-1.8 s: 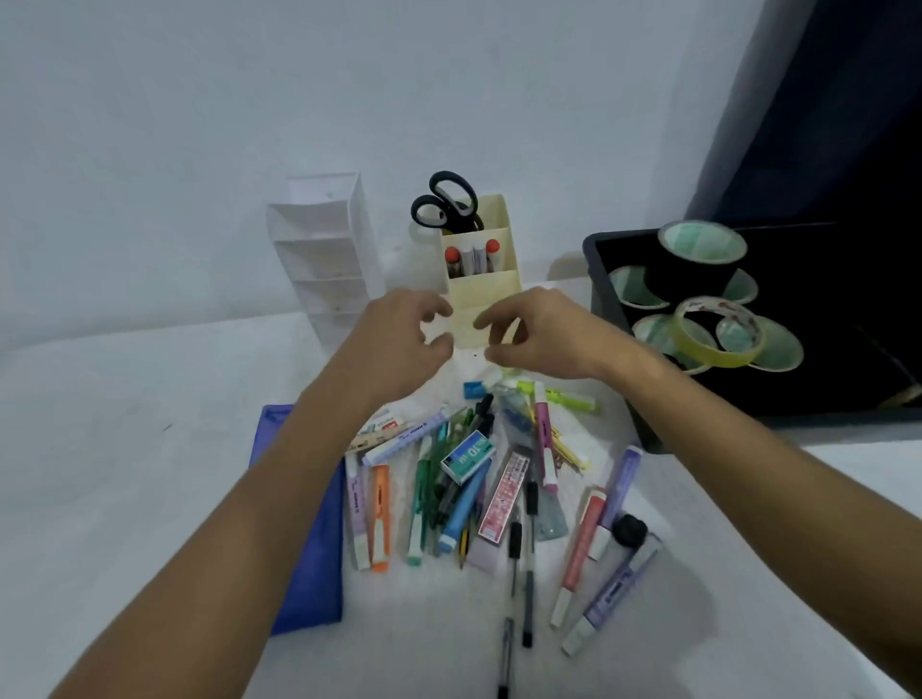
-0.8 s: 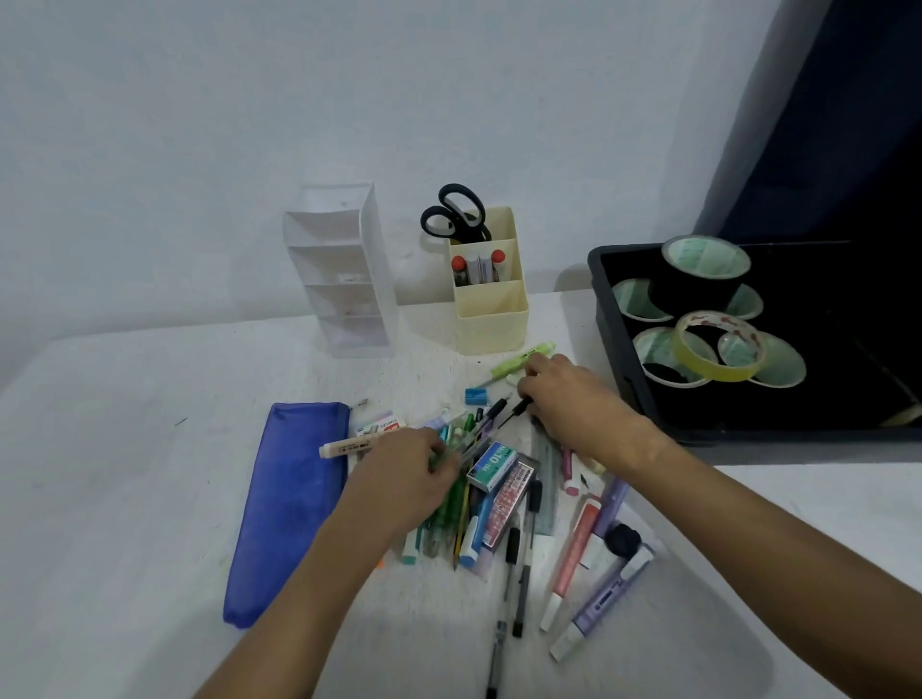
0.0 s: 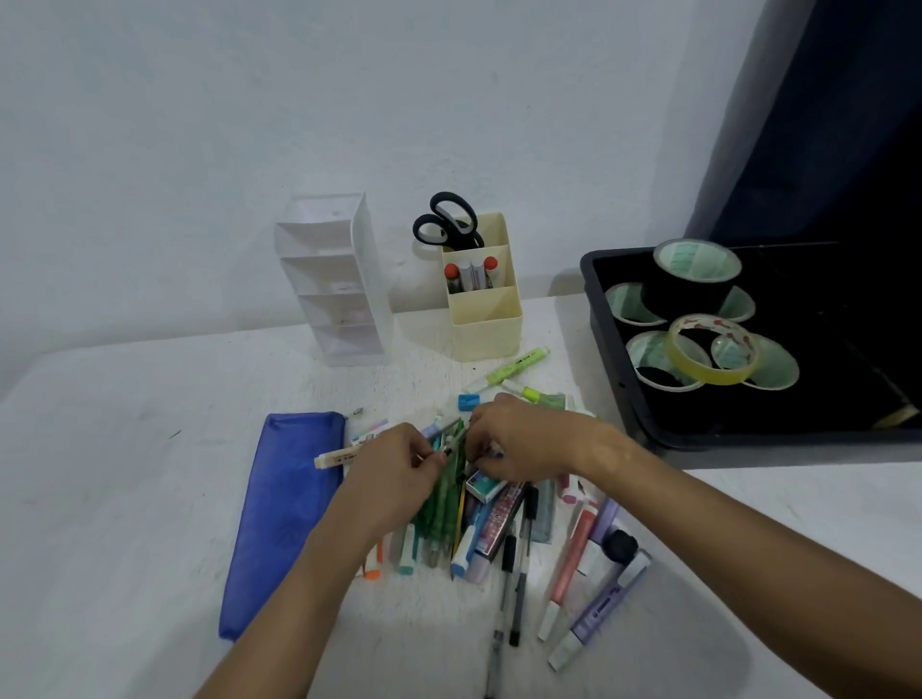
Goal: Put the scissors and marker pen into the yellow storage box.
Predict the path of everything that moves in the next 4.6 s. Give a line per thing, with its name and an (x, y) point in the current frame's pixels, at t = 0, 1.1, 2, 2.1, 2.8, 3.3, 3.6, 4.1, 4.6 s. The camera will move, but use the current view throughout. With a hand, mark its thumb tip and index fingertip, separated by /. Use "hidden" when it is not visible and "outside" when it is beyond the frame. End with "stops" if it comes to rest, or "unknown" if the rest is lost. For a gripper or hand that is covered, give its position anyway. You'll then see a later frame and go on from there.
black-capped clear pen: (501, 620) (501, 620) (501, 620) (501, 620) (461, 604) (449, 400) (483, 236) (486, 289) (482, 308)
black-capped clear pen: (523, 566) (523, 566) (523, 566) (523, 566) (514, 606) (500, 395) (521, 229) (503, 295) (493, 311)
black-capped clear pen: (445, 451) (458, 293) (454, 312) stops
black-capped clear pen: (470, 461) (478, 292) (467, 311) stops
left hand: (444, 447)/(432, 456) (459, 293)/(457, 296) (491, 529)/(480, 533) (502, 593)/(480, 597) (464, 613)/(457, 597) (433, 390)/(427, 369) (481, 221)/(480, 199) (493, 289)/(493, 274) (484, 313)/(490, 273)
right hand: (480, 461)/(476, 467) (479, 302)/(471, 286) (520, 524)/(506, 519) (535, 586)/(513, 573) (526, 595)/(505, 600) (495, 378)/(491, 372) (522, 212)/(522, 181) (498, 299)/(492, 292) (496, 320)/(489, 302)

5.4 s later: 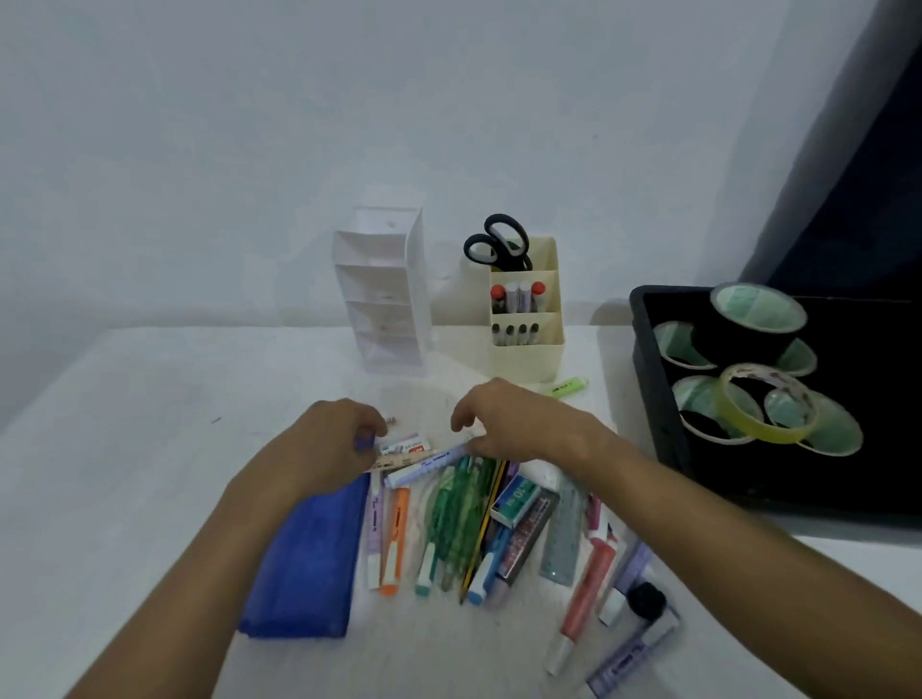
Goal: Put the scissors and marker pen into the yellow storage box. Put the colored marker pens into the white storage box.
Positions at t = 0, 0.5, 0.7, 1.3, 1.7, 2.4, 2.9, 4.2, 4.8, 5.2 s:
beige highlighter: (396, 460) (380, 444) (373, 412) (388, 397) (291, 312) (347, 257) (351, 256) (364, 264) stops
periwinkle highlighter: (428, 466) (425, 454) (420, 432) (455, 420) (389, 322) (411, 272) (389, 234) (378, 263) stops
left hand: (371, 449)/(384, 429) (365, 450)/(374, 448) (351, 410)/(360, 403) (350, 406)/(356, 395) (267, 316)/(273, 307) (349, 259)/(345, 256) (348, 259)/(349, 270) (364, 264)/(363, 262) (371, 462)/(374, 459) (385, 479)/(371, 482)
right hand: (462, 442)/(450, 421) (458, 442)/(458, 434) (452, 406)/(448, 406) (444, 376)/(428, 389) (405, 333)/(378, 306) (424, 276)/(418, 266) (398, 235)/(398, 232) (383, 260)/(381, 265) (400, 462)/(393, 462) (371, 537)/(404, 513)

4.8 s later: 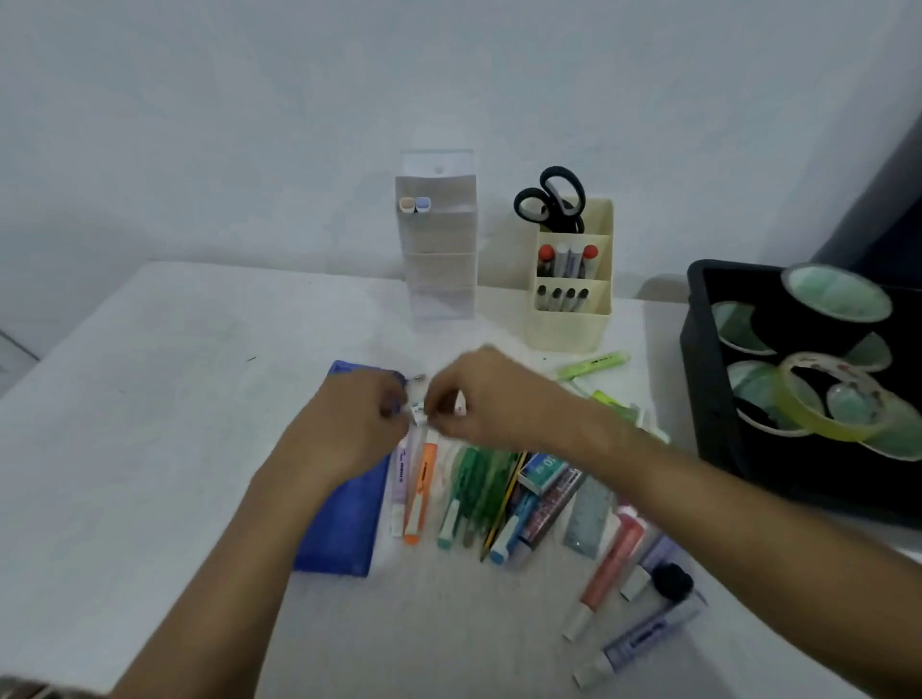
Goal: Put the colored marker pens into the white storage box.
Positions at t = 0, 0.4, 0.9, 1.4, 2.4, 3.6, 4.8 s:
lilac highlighter: (399, 483) (402, 475) (379, 423) (403, 142) (438, 200) stops
orange highlighter: (422, 487) (424, 477) (445, 416) (490, 182) (460, 205) stops
teal green highlighter: (457, 497) (457, 497) (457, 497) (457, 497) (457, 497) (457, 497) (392, 330)
blue highlighter: (513, 525) (513, 525) (513, 525) (513, 525) (513, 525) (513, 525) (467, 300)
left hand: (404, 414)/(406, 411) (415, 433)/(401, 433) (378, 382)/(382, 373) (415, 149)/(398, 150) (446, 190)/(442, 194) (440, 332)/(436, 297) (389, 321)/(397, 309)
right hand: (434, 416)/(427, 416) (399, 486)/(432, 467) (427, 415)/(445, 431) (494, 192)/(512, 181) (456, 208)/(454, 216) (475, 353)/(462, 324) (478, 296)/(463, 281)

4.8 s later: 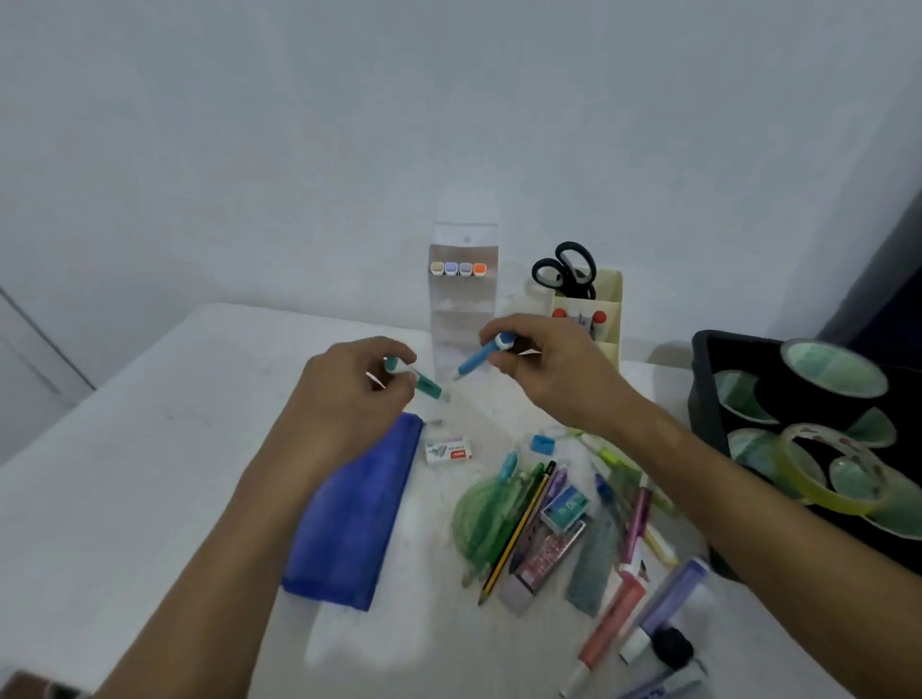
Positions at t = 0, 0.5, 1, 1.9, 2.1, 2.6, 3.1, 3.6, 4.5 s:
teal green highlighter: (415, 378) (426, 294) (434, 308) stops
blue highlighter: (481, 356) (482, 301) (455, 311) stops
magenta highlighter: (637, 523) (637, 523) (637, 523) (637, 523) (637, 523) (637, 523) (637, 523) (668, 519) (463, 319)
coral pink highlighter: (606, 630) (606, 630) (606, 630) (606, 630) (606, 630) (606, 630) (606, 630) (659, 639) (532, 343)
left hand: (413, 370)/(420, 360) (416, 298)/(418, 277) (436, 304)/(441, 291) (440, 313)/(441, 303) (450, 335)/(452, 290) (513, 481)/(518, 464) (627, 525)/(632, 511) (654, 531)/(643, 491) (457, 322)/(459, 321)
right hand: (491, 353)/(479, 339) (485, 309)/(478, 285) (449, 315)/(441, 298) (453, 312)/(449, 303) (462, 333)/(454, 303) (562, 473)/(554, 467) (648, 565)/(640, 549) (618, 583)/(654, 598) (519, 302)/(511, 301)

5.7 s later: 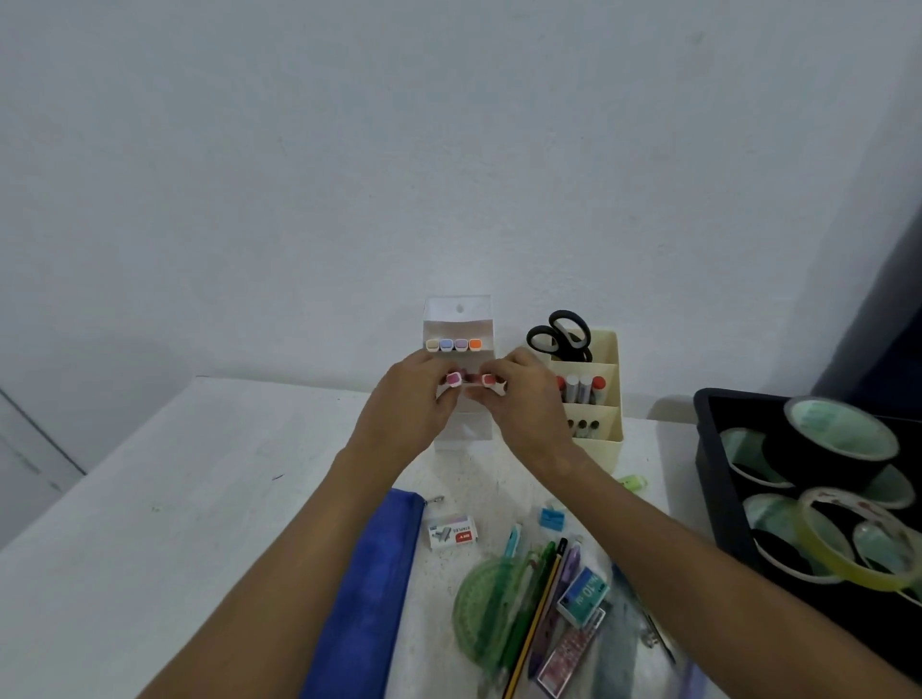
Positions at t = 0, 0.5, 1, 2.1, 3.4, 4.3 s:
light purple highlighter: (691, 682) (691, 682) (691, 682) (691, 682) (435, 433) (437, 415)
violet highlighter: outside outside outside outside (532, 445) (450, 416)
left hand: (458, 377)/(465, 365) (456, 377)/(460, 375) (446, 372)/(448, 377) (660, 647)/(661, 621) (429, 405)/(426, 390) (437, 414)/(440, 406)
right hand: (471, 385)/(472, 370) (468, 379)/(467, 376) (471, 380)/(467, 376) (736, 694)/outside (494, 433)/(514, 427) (440, 418)/(438, 400)

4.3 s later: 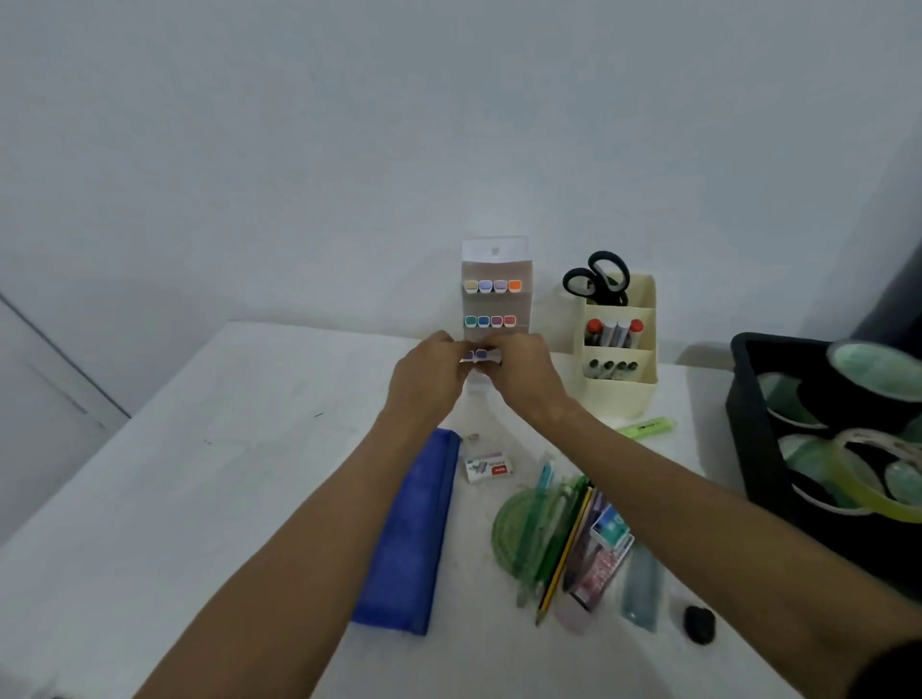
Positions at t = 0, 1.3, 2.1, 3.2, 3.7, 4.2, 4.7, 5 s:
lime green highlighter: (643, 429) (643, 429) (643, 429) (662, 420) (552, 350) (494, 329) (498, 351) (498, 352)
yellow highlighter: (685, 536) (685, 536) hidden (719, 440) (580, 396) (519, 335) (514, 352) (507, 353)
left hand: (474, 354)/(476, 347) (569, 458)/(572, 437) (555, 468)/(543, 468) (623, 442)/(622, 431) (554, 348)/(554, 339) (493, 340)/(495, 321) (501, 355)/(500, 341) (501, 352)/(504, 340)
right hand: (477, 358)/(474, 341) (680, 477)/(665, 460) (681, 526)/(686, 512) (751, 450)/(747, 416) (613, 373)/(603, 343) (540, 340)/(534, 314) (518, 356)/(499, 341) (511, 356)/(497, 346)

